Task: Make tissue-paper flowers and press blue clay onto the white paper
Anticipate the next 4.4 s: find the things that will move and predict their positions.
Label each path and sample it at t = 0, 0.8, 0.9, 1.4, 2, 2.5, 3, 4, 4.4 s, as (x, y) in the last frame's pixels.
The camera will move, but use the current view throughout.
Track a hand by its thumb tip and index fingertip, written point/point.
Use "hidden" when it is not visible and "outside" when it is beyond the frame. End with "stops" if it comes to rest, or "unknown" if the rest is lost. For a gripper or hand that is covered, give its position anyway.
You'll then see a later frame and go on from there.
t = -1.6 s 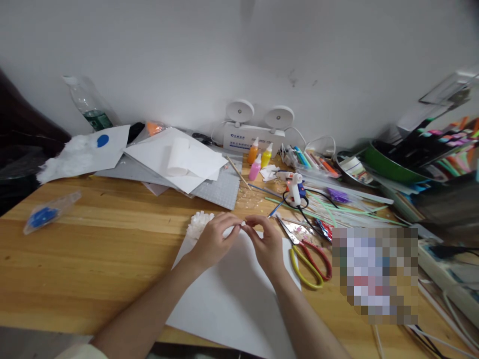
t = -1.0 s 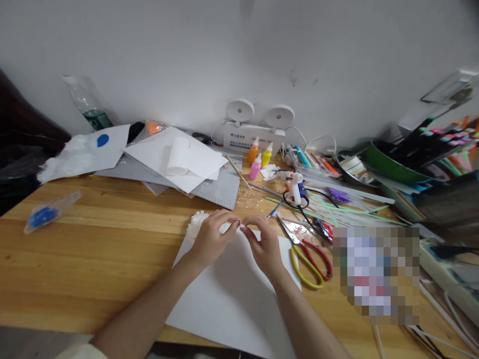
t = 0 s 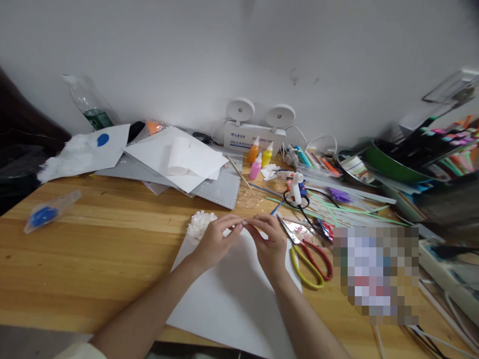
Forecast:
small white tissue-paper petal: (244, 223) (243, 223) (244, 223) (247, 227) (245, 224) (244, 223) (230, 219) (214, 206) (223, 209)
white hot glue gun: (296, 187) (296, 187) (296, 187) (296, 187) (296, 187) (296, 187) (297, 191) (302, 199) (280, 230)
left hand: (243, 226)/(251, 222) (241, 223)/(248, 222) (242, 224)/(249, 222) (248, 233)/(251, 227) (242, 227)/(248, 225) (242, 226)/(242, 225) (229, 219)/(229, 224) (214, 207)/(214, 211) (221, 211)/(221, 211)

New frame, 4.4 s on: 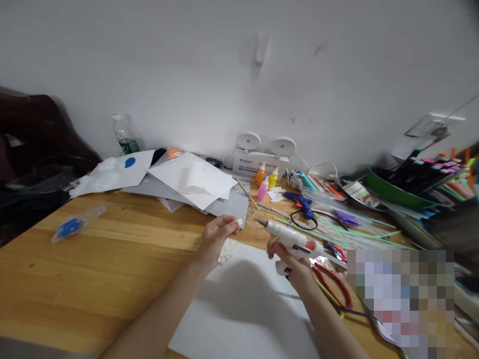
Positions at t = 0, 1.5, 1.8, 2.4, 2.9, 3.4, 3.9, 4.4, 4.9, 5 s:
white hot glue gun: (293, 241) hidden hidden hidden (286, 244) (285, 244) (285, 245) (286, 243) (292, 225) (304, 216)

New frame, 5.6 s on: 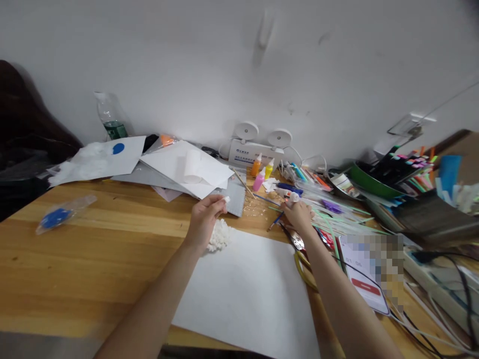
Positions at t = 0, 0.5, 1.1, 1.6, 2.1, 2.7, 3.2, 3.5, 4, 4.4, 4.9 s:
small white tissue-paper petal: (227, 199) (231, 206) (199, 248) (202, 244) (203, 243) (205, 243) (203, 244) (204, 244) hidden hidden hidden
left hand: (225, 201)/(226, 200) (230, 208)/(229, 207) (195, 253)/(197, 256) (198, 247)/(199, 250) (201, 246)/(201, 250) (201, 245)/(204, 244) (199, 244)/(202, 242) (202, 246)/(203, 242) (200, 247)/(201, 248) stops
right hand: (285, 204)/(292, 204) (291, 213)/(304, 209) (210, 248)/(212, 239) (233, 237)/(230, 237) (236, 239)/(232, 240) (238, 238)/(234, 240) (241, 238)/(237, 239) (242, 238)/(238, 239) (244, 237)/(240, 239) (246, 237)/(243, 239) (248, 235)/(245, 237)

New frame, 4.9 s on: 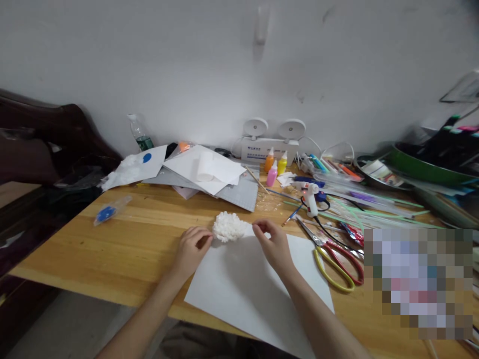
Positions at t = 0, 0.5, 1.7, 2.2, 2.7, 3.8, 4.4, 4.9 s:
left hand: (210, 237)/(213, 238) (211, 238)/(213, 237) (212, 236)/(217, 223) (229, 248)/(234, 220) (227, 234)/(238, 217) (233, 232)/(243, 216) (229, 230)/(234, 212) (233, 236)/(242, 217)
right hand: (256, 226)/(253, 228) (258, 225)/(255, 227) (270, 240)/(267, 241) (297, 281)/(293, 276) stops

